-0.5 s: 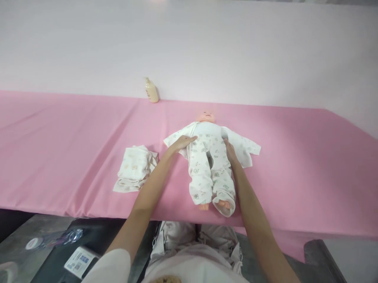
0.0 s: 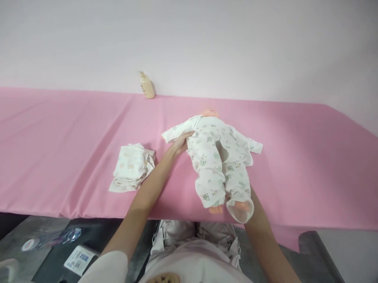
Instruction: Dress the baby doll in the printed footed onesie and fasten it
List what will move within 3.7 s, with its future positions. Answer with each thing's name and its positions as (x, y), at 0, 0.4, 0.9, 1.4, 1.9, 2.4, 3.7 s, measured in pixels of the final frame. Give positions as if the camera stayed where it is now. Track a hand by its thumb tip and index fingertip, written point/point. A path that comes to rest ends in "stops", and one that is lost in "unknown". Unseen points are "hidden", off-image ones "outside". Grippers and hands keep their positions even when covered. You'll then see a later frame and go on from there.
white printed baby pants: (220, 163) (208, 165) (209, 167) (210, 165) (209, 164) (209, 167) (209, 167)
white printed baby wrap top: (214, 131) (214, 131) (214, 131) (206, 131) stops
left hand: (195, 134)/(199, 134) (193, 130)/(193, 135) (197, 129)/(194, 132) (190, 128)/(190, 131) (206, 136)/(208, 128) (210, 146)/(216, 139) (210, 148)/(215, 140)

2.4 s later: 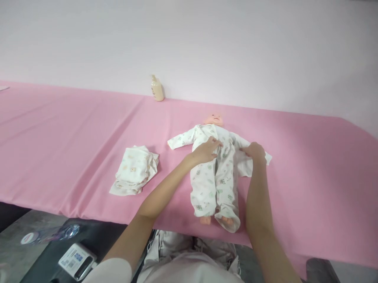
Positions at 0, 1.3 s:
right hand: (240, 149)/(246, 148) (219, 133)/(222, 137)

